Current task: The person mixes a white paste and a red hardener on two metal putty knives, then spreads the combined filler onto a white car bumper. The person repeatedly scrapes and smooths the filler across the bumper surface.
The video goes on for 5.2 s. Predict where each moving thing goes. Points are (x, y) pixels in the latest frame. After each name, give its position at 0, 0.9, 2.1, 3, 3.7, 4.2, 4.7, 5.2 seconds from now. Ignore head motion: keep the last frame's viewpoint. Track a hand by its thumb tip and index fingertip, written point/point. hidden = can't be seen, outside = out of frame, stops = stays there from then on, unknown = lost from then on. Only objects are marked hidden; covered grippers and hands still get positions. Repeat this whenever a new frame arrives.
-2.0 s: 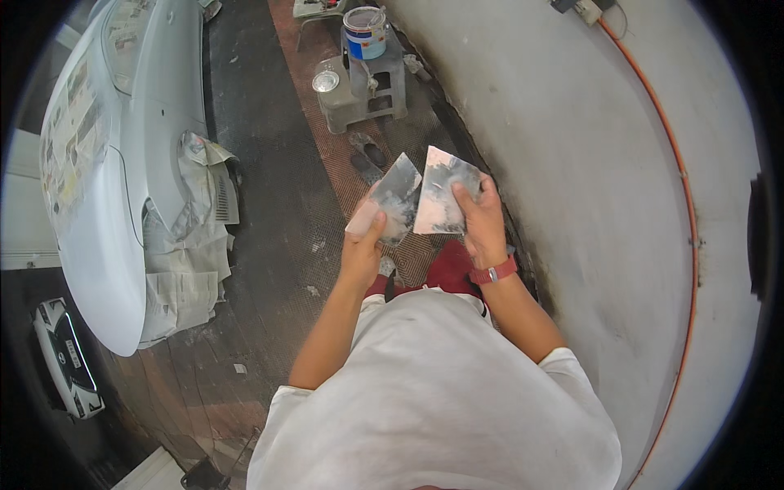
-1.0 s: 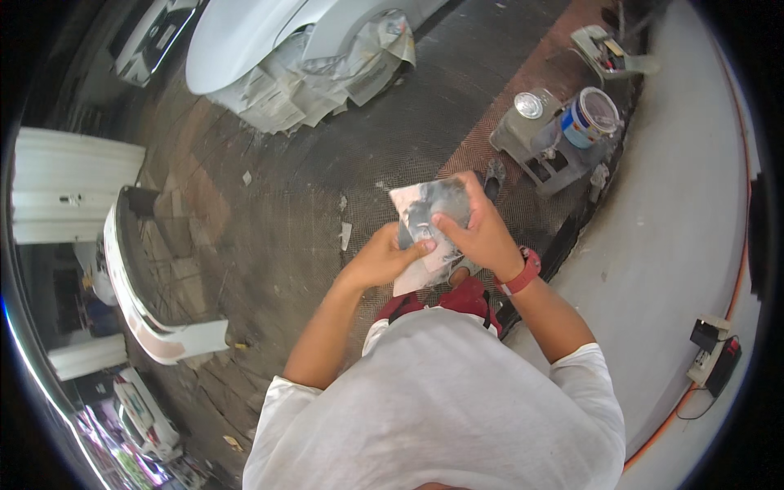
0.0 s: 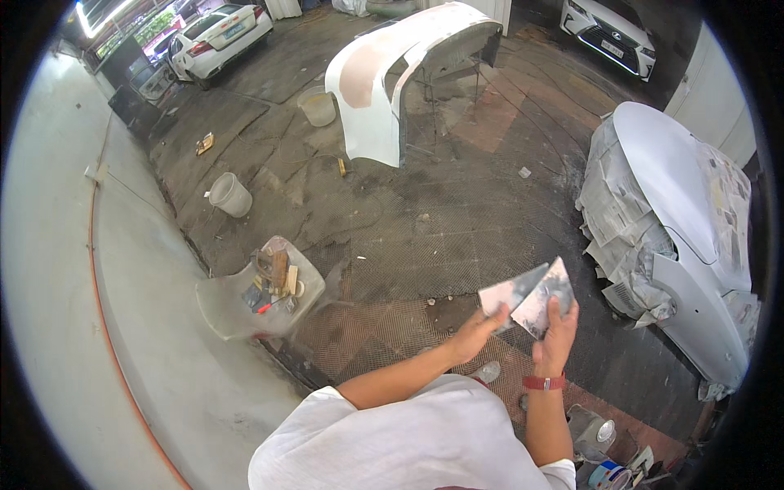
metal putty knife with pink filler stains: (510, 295) (509, 298) (511, 285) (494, 298) (503, 311) (503, 294) (507, 300) (495, 316)
metal putty knife with pink filler stains: (545, 299) (570, 291) (530, 321) (527, 310) (548, 300) (539, 315) (561, 292) (546, 292)
left hand: (499, 303)/(510, 291) (513, 315)/(509, 309) (513, 299)/(507, 264) (514, 319)/(510, 307) (507, 318)/(512, 317) (496, 308)/(498, 298) (511, 315)/(508, 308) (497, 327)/(498, 317)
right hand: (551, 296)/(559, 285) (576, 287)/(583, 281) (544, 308)/(532, 293) (538, 302)/(552, 291) (549, 300)/(555, 290) (545, 310)/(534, 313) (560, 287)/(565, 282) (554, 293)/(564, 281)

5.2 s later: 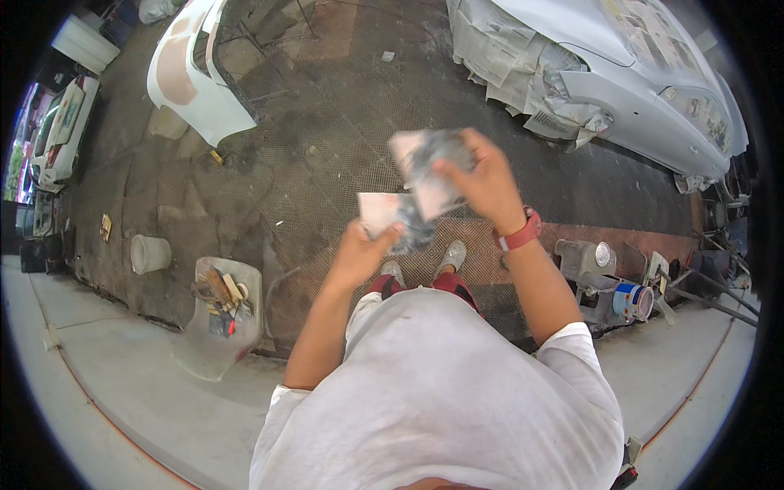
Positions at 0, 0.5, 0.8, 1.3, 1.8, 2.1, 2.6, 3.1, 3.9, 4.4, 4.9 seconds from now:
metal putty knife with pink filler stains: (394, 220) (398, 233) (393, 225) (345, 188) (382, 221) (404, 225) (454, 206) (470, 198) (450, 195) (428, 208) (445, 193)
metal putty knife with pink filler stains: (431, 169) (449, 192) (455, 217) (439, 222) (466, 190) (411, 175) (415, 205) (413, 232) (411, 249) (404, 273) (380, 191)
left hand: (401, 232)/(400, 219) (392, 226)/(388, 212) (388, 220)/(384, 206) (344, 188)/(342, 185) (369, 220)/(378, 210) (372, 214)/(395, 201) (388, 228)/(361, 180) (412, 221)/(415, 202) (416, 214)/(413, 204) (412, 228)/(416, 215) (369, 210)/(388, 184)
right hand: (440, 166)/(448, 148) (450, 200)/(445, 189) (453, 213)/(445, 199) (448, 229)/(446, 208) (475, 189)/(473, 175) (453, 191)/(439, 184) (465, 194)/(467, 184) (475, 187)/(490, 174) (454, 184)/(473, 156) (435, 198)/(446, 163) (453, 180)/(461, 165)

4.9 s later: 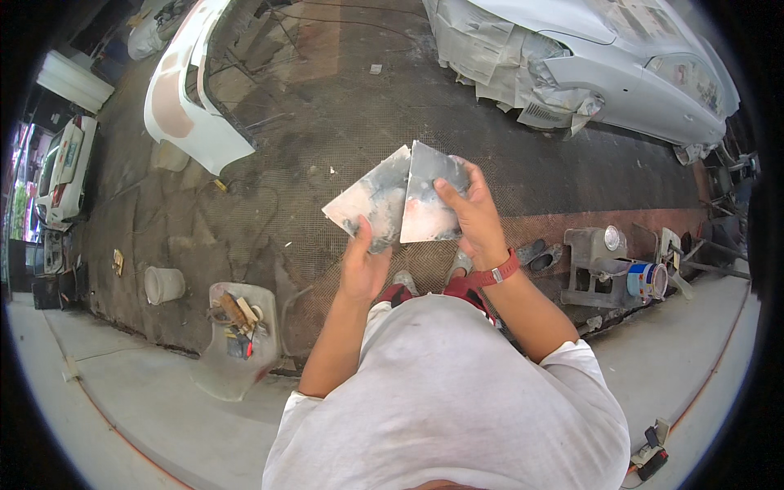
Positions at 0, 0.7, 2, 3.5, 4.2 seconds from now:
metal putty knife with pink filler stains: (435, 194) (464, 185) (404, 215) (480, 250) (596, 257)
metal putty knife with pink filler stains: (371, 200) (385, 213) (387, 240) (431, 218) (575, 248)
left hand: (361, 218)/(379, 192) (387, 225)/(379, 205) (419, 246)/(411, 225) (433, 234)/(429, 211) (580, 268)/(571, 260)
right hand: (440, 180)/(449, 165) (467, 172)/(484, 153) (406, 215)/(405, 180) (487, 237)/(469, 236) (606, 249)/(607, 246)

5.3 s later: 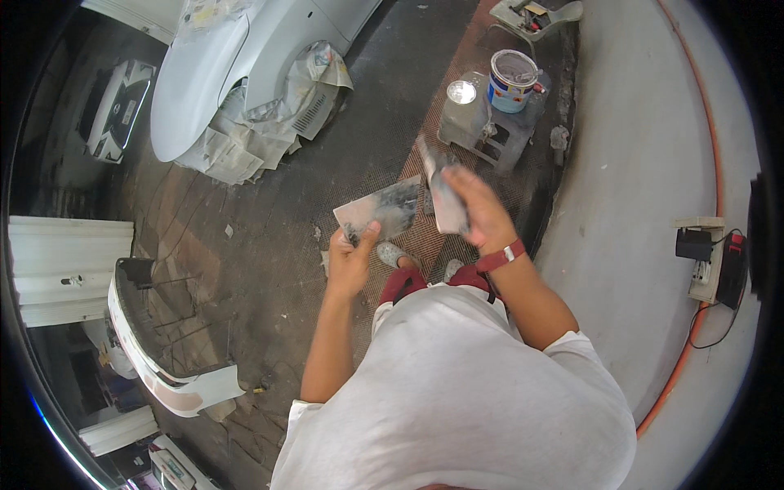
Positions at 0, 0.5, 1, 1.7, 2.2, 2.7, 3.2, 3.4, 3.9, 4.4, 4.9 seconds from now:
metal putty knife with pink filler stains: (442, 186) (400, 195) (410, 166) (424, 213) (389, 227) (395, 207) (368, 223) (385, 183) (372, 252) (340, 227) (357, 194)
metal putty knife with pink filler stains: (380, 211) (352, 213) (359, 257) (359, 247) (308, 235) (288, 229) (328, 218) (344, 226) (334, 224) (313, 259) (314, 240)
left hand: (376, 224)/(379, 216) (380, 222)/(375, 213) (349, 255)/(347, 246) (353, 252)/(341, 237) (297, 237)/(295, 228) (276, 235)/(270, 227) (341, 234)/(347, 222) (348, 243)/(354, 231) (338, 245)/(324, 230) (313, 266)/(323, 243) (319, 255)/(308, 242)
right hand: (448, 169)/(437, 172) (394, 181)/(405, 164) (396, 167)/(403, 151) (424, 194)/(412, 180) (392, 227)/(394, 217) (399, 221)/(405, 209) (377, 205)/(379, 190) (384, 175)/(387, 169) (367, 229)/(362, 223) (341, 218)/(337, 215) (361, 191)/(354, 203)

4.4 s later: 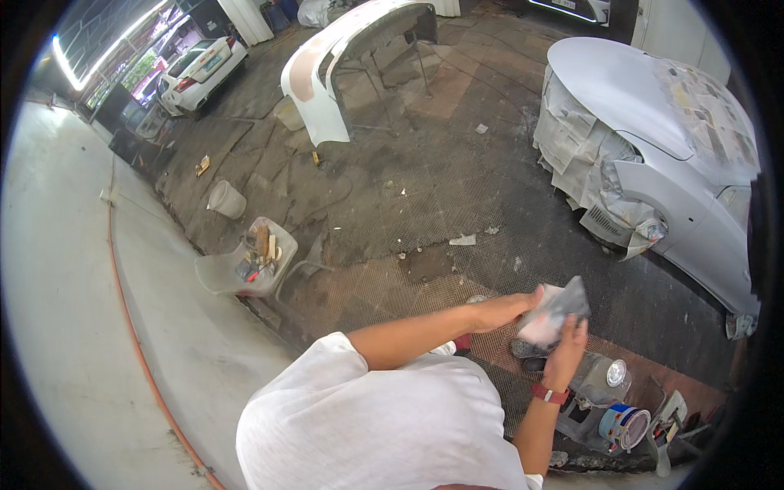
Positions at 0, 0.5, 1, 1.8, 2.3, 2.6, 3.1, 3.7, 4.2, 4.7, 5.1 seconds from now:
metal putty knife with pink filler stains: (557, 312) (589, 337) (592, 358) (578, 366) (573, 363) (558, 363) (564, 354) (593, 370) (563, 331) (589, 327) (587, 330)
metal putty knife with pink filler stains: (543, 298) (564, 305) (532, 319) (550, 357) (550, 321) (557, 300) (562, 325) (547, 339) (555, 319) (540, 357) (544, 342)
left hand: (542, 303)/(553, 305) (553, 312)/(559, 295) (530, 316)/(536, 310) (551, 354)/(556, 343) (553, 311)/(556, 300) (561, 291)/(561, 280) (558, 337)/(556, 335) (550, 331)/(553, 322) (546, 334)/(552, 321) (544, 345)/(553, 328) (543, 336)/(553, 318)
right hand: (568, 318)/(566, 308) (591, 340)/(582, 333) (597, 358)/(598, 354) (570, 374)/(573, 368) (564, 370)/(558, 373) (554, 369)/(556, 370) (577, 362)/(580, 357) (603, 378)/(601, 369) (540, 359)/(568, 339) (576, 340)/(563, 339) (561, 347)/(553, 349)

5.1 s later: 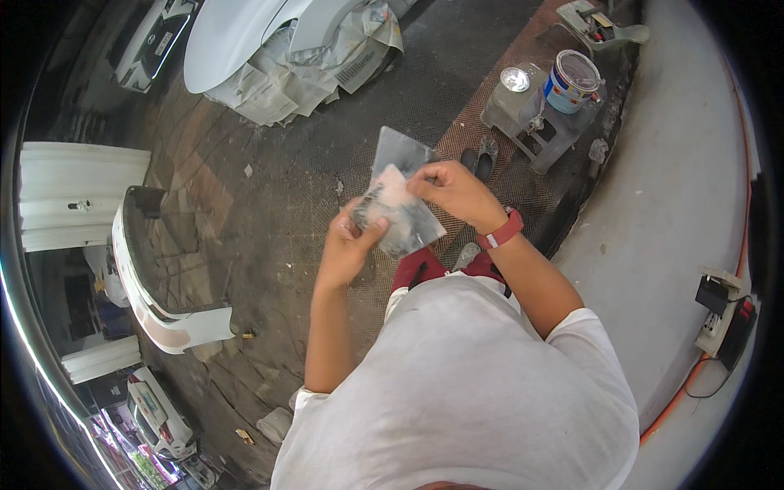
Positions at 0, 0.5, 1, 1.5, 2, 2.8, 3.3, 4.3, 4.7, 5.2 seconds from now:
metal putty knife with pink filler stains: (399, 153) (415, 211) (447, 135) (398, 151) (360, 171) (371, 188) (376, 203) (361, 175) (372, 188) (387, 227)
metal putty knife with pink filler stains: (398, 214) (372, 165) (405, 204) (404, 190) (426, 175) (429, 167) (418, 157) (427, 174) (437, 153) (399, 199)
left hand: (384, 221)/(376, 197) (370, 182)/(371, 180) (397, 207)/(399, 209) (365, 190)/(387, 176) (372, 193)/(357, 174) (411, 214)/(397, 196) (417, 220)/(399, 195) (369, 197)/(360, 172) (393, 203)/(390, 195) (414, 228)/(412, 220)
right hand: (409, 193)/(415, 199) (428, 194)/(417, 186) (476, 138)/(472, 129) (445, 162)/(432, 156) (438, 172)/(445, 149) (429, 154)/(439, 127) (423, 139)/(429, 108) (436, 168)/(419, 163) (442, 136)/(450, 122) (401, 196)/(406, 170)

